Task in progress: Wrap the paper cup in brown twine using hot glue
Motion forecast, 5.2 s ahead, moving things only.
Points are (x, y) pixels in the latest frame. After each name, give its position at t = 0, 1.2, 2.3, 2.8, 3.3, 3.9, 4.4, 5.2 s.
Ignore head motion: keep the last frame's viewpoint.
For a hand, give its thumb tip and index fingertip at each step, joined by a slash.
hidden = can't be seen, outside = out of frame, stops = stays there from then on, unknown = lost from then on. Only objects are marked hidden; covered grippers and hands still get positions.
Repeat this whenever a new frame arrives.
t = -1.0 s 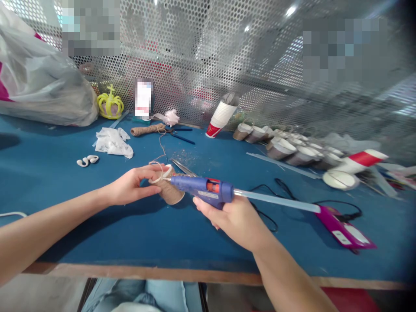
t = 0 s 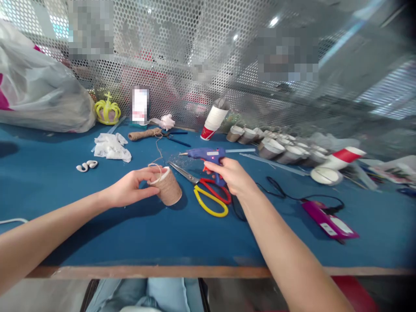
twine-wrapped paper cup: (167, 186) (167, 193) (168, 199) (170, 200) (172, 199) (169, 198) (170, 196) (166, 187)
blue hot glue gun: (209, 157) (204, 160) stops
left hand: (160, 190)/(155, 192) (160, 194)/(158, 195) (162, 197)/(164, 199) (161, 199)/(168, 200) (162, 204)/(165, 200) (166, 201)/(163, 200) (166, 200)/(161, 200) (162, 190)/(159, 190)
right hand: (203, 162)/(206, 166) (177, 167)/(177, 167) (177, 173)/(178, 175) (176, 172)/(180, 178) (175, 170)/(177, 179) (173, 172)/(174, 178) (176, 166)/(165, 177) (204, 156)/(206, 153)

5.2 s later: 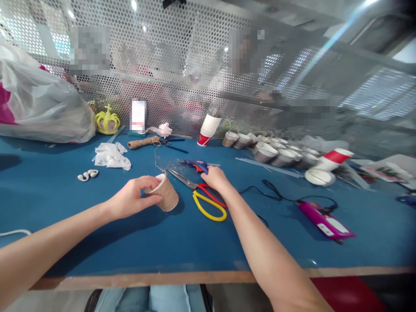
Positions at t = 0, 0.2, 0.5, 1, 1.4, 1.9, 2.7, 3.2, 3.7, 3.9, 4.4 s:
blue hot glue gun: (199, 166) (199, 164) (206, 151) (202, 178) (196, 183) (196, 187) (195, 190) (196, 189) (198, 186) (197, 188) (196, 189)
right hand: (201, 162)/(203, 159) (200, 164)/(202, 161) (201, 164)/(201, 165) (193, 188)/(195, 193) (189, 193)/(192, 200) (188, 197)/(191, 205) (187, 200)/(193, 211) (188, 199)/(195, 210) stops

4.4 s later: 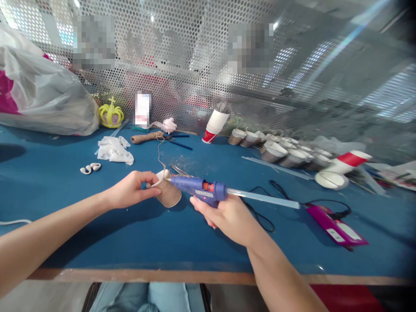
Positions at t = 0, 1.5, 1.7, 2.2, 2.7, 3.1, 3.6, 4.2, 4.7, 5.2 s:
blue hot glue gun: (202, 188) (199, 191) (201, 188) (199, 190) (205, 183) (199, 190) (205, 182) (204, 180) (205, 182) (215, 154)
right hand: (193, 198)/(201, 211) (191, 201)/(200, 212) (193, 198)/(200, 211) (191, 200)/(200, 212) (197, 193)/(203, 207) (191, 202)/(199, 213) (197, 193)/(203, 206) (197, 191)/(203, 203) (196, 192)/(202, 205) (207, 163)/(207, 166)

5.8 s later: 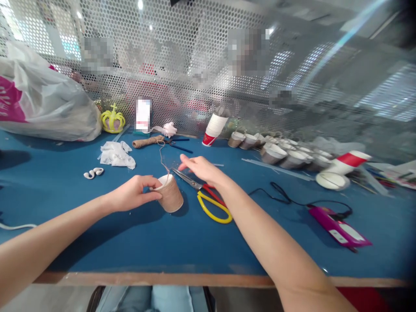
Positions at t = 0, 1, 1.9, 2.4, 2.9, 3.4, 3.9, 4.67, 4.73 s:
twine-wrapped paper cup: (170, 194) (171, 198) (173, 201) (173, 200) (167, 200) (166, 199) (165, 202) (171, 214) (172, 216)
left hand: (163, 195)/(160, 198) (164, 197)/(163, 199) (164, 199)/(165, 201) (163, 198)/(165, 199) (166, 198)/(167, 194) (165, 194)/(162, 197) (166, 191)/(164, 195) (170, 203)/(165, 211) (171, 205)/(165, 212)
right hand: (179, 157)/(179, 170) (177, 171)/(178, 175) (175, 173)/(175, 176) (176, 173)/(180, 178) (170, 178)/(176, 182) (171, 178)/(177, 183) (166, 182)/(173, 187) (163, 156)/(164, 158) (161, 149)/(161, 151)

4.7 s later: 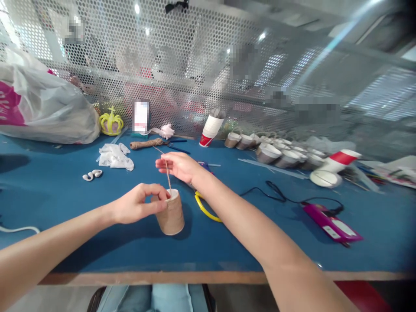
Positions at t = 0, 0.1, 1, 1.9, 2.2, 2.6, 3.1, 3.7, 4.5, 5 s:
twine-wrapped paper cup: (170, 213) (170, 215) (170, 197) (167, 189) stops
blue hot glue gun: (203, 166) (203, 166) hidden (198, 186) (196, 188) (199, 185) (196, 190) (197, 188) (196, 188) (202, 182)
left hand: (168, 203)/(163, 210) (169, 204)/(163, 212) (165, 191)/(161, 197) (162, 183)/(161, 188) (162, 184)/(161, 188) stops

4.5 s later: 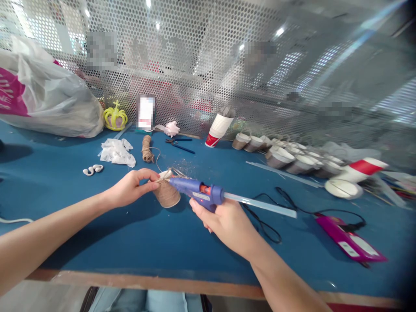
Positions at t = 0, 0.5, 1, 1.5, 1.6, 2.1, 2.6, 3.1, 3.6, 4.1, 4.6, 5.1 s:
blue hot glue gun: (198, 191) (205, 185) (204, 184) (204, 182) (204, 182) (205, 185) (205, 186) (206, 185) (202, 189) (198, 192) (205, 185) (201, 189)
right hand: (193, 201)/(196, 214) (197, 195)/(202, 206) (197, 195)/(203, 205) (197, 193)/(205, 206) (197, 193)/(204, 206) (197, 196)/(202, 205) (198, 197)/(203, 206) (198, 197)/(203, 206) (195, 200)/(198, 211) (192, 202)/(197, 214) (197, 197)/(203, 208) (193, 201)/(198, 211)

